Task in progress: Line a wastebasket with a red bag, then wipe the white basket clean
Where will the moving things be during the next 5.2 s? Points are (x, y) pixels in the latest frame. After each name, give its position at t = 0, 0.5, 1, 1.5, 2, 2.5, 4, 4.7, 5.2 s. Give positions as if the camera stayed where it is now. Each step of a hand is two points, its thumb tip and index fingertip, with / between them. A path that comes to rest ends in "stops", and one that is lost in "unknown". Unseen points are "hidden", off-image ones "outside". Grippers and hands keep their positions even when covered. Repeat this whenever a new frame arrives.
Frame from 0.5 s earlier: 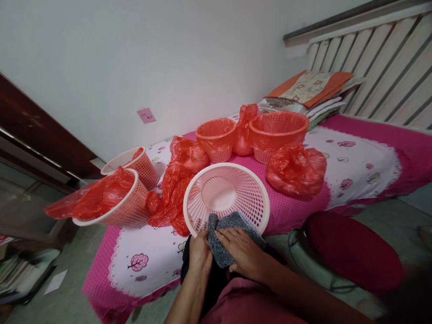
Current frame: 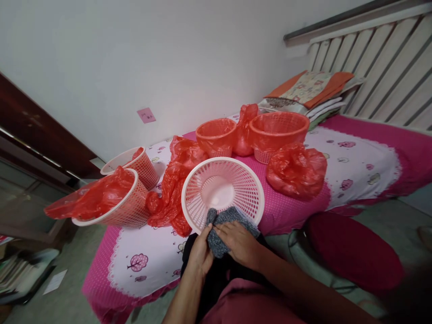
white perforated plastic basket: (223, 196) (229, 205) (237, 210) (232, 211) (230, 210) (231, 213) (221, 199) (224, 202) (226, 204)
gray cleaning cloth: (227, 229) (248, 201) (221, 192) (219, 201) (218, 209) (218, 226) (254, 213) (215, 203) (216, 198)
left hand: (215, 224)/(217, 223) (223, 240)/(220, 226) (225, 244)/(224, 233) (222, 246)/(221, 233) (222, 246)/(221, 233) (221, 250)/(221, 238) (214, 230)/(212, 222) (214, 233)/(213, 223) (217, 234)/(214, 226)
right hand: (225, 246)/(212, 231) (253, 208)/(245, 192) (222, 192)/(212, 185) unknown

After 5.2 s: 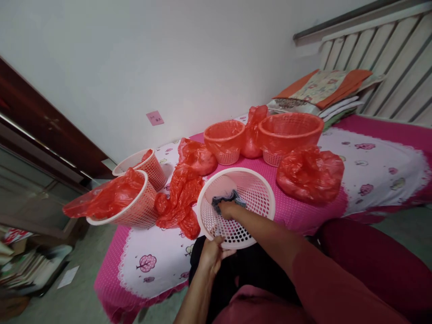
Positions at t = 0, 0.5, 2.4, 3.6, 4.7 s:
white perforated plastic basket: (236, 207) (236, 207) (227, 201) (228, 207) (226, 203)
gray cleaning cloth: (225, 201) hidden (259, 213) (217, 218) (269, 204)

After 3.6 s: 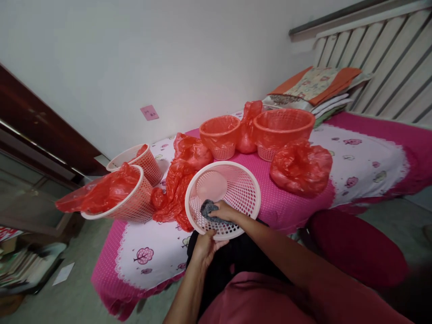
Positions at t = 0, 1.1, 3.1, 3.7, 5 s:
gray cleaning cloth: (212, 212) (261, 195) hidden (220, 211) (252, 234)
right hand: (208, 216)/(209, 214) (267, 187)/(260, 179) unknown

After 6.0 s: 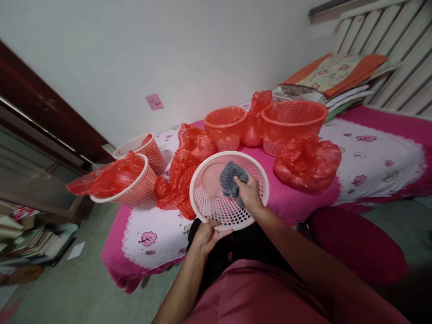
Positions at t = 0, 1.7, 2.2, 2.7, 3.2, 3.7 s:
white perforated plastic basket: (229, 191) (233, 193) (231, 192) (228, 182) (227, 186) (225, 186)
gray cleaning cloth: (233, 180) (222, 199) (230, 215) (226, 212) (226, 207) (253, 204)
left hand: (222, 223)/(221, 213) (224, 225)/(222, 214) (224, 224)/(223, 217) (217, 207)/(218, 207) (217, 208)/(220, 208) (222, 217)/(221, 210)
right hand: (233, 176)/(232, 171) (223, 209)/(216, 209) (238, 230)/(228, 228) (233, 219)/(225, 217) (229, 212)/(227, 209) (259, 200)/(257, 196)

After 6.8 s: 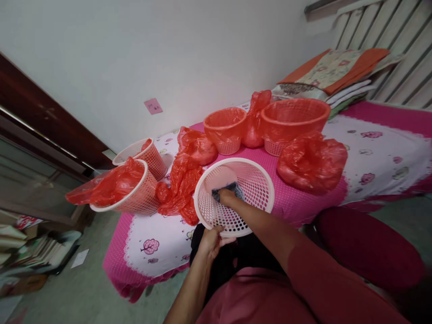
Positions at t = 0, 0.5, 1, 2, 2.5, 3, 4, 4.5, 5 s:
white perforated plastic basket: (234, 196) (232, 197) (232, 198) (233, 171) (222, 166) (227, 176) (229, 174) (226, 172) (223, 166)
gray cleaning cloth: (226, 192) (222, 204) (228, 203) (243, 201) (230, 191) (233, 206) (234, 206) (228, 204) (221, 197)
left hand: (225, 228)/(222, 219) (225, 228)/(223, 219) (224, 231)/(224, 223) (207, 224)/(205, 220) (205, 247)/(196, 234) (206, 247)/(196, 235) unknown
right hand: (215, 198)/(217, 195) (221, 209)/(217, 210) unknown

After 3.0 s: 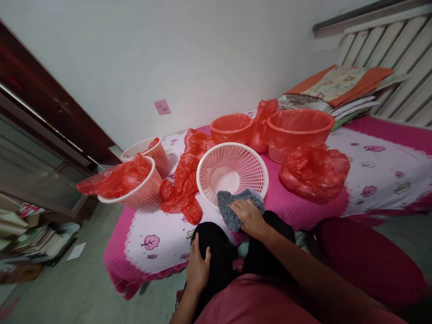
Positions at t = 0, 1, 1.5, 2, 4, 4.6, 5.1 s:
white perforated plastic basket: (232, 177) (234, 176) (231, 174) (228, 168) (233, 179) (234, 180) (233, 175)
gray cleaning cloth: (236, 207) (237, 207) (231, 205) (224, 198) (216, 199) (234, 187) (230, 204)
right hand: (233, 212)/(228, 210) (235, 211)/(228, 209) (230, 209)/(221, 205) (223, 200)/(218, 199) (218, 210)/(207, 201) (234, 197)/(226, 185) (233, 215)/(225, 203)

